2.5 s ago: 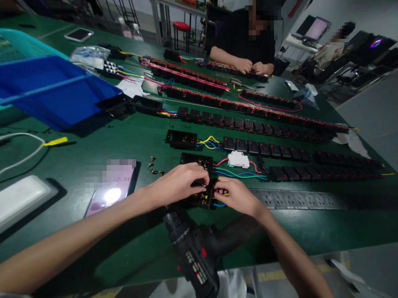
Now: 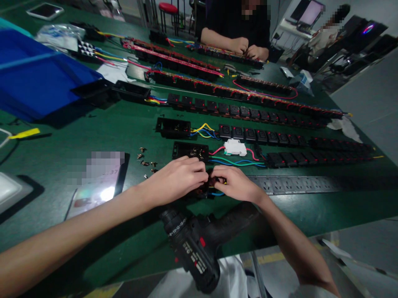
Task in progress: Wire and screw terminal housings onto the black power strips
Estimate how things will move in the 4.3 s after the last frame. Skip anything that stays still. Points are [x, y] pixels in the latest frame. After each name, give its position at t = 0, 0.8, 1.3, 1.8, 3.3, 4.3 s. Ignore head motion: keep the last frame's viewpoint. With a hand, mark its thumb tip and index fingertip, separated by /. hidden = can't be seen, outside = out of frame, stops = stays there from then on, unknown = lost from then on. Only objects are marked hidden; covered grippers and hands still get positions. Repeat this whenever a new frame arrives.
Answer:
left hand: [204, 183]/[204, 183] [202, 177]/[205, 175] [206, 184]/[206, 186] [206, 185]/[206, 184] [203, 183]/[208, 178] [193, 199]/[203, 184]

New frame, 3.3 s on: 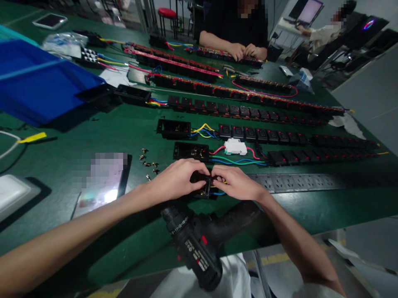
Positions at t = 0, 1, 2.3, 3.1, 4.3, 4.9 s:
black cordless drill driver: [200, 239] [200, 239] [200, 239] [200, 239] [200, 239] [215, 265]
left hand: [204, 182]/[209, 177] [194, 198]/[204, 183] [196, 200]/[200, 186] [197, 199]/[202, 187] [195, 200]/[198, 188] [196, 201]/[198, 187]
right hand: [214, 181]/[215, 183] [213, 181]/[210, 181] [213, 182]/[209, 183] [214, 182]/[209, 183] [227, 261]/[206, 219] [229, 265]/[211, 238]

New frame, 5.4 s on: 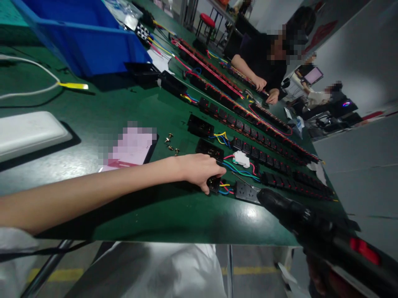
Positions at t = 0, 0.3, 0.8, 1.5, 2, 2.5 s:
black cordless drill driver: [240, 237] [260, 229] [305, 213] [303, 177] [301, 175] [299, 173]

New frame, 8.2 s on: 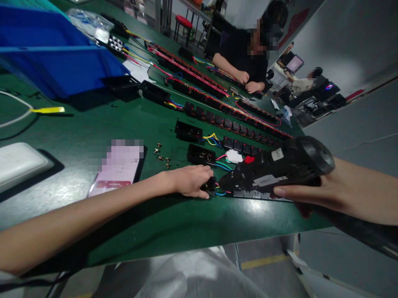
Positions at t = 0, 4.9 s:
right hand: [274, 192]/[274, 190] [270, 197]/[261, 196]

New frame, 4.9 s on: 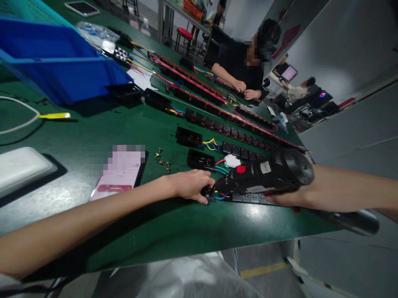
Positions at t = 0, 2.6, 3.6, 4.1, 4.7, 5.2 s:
right hand: [265, 199]/[257, 198] [263, 197]/[282, 206] [269, 198]/[273, 198] [268, 194]/[273, 194] [270, 194]/[276, 196] [270, 194]/[287, 199]

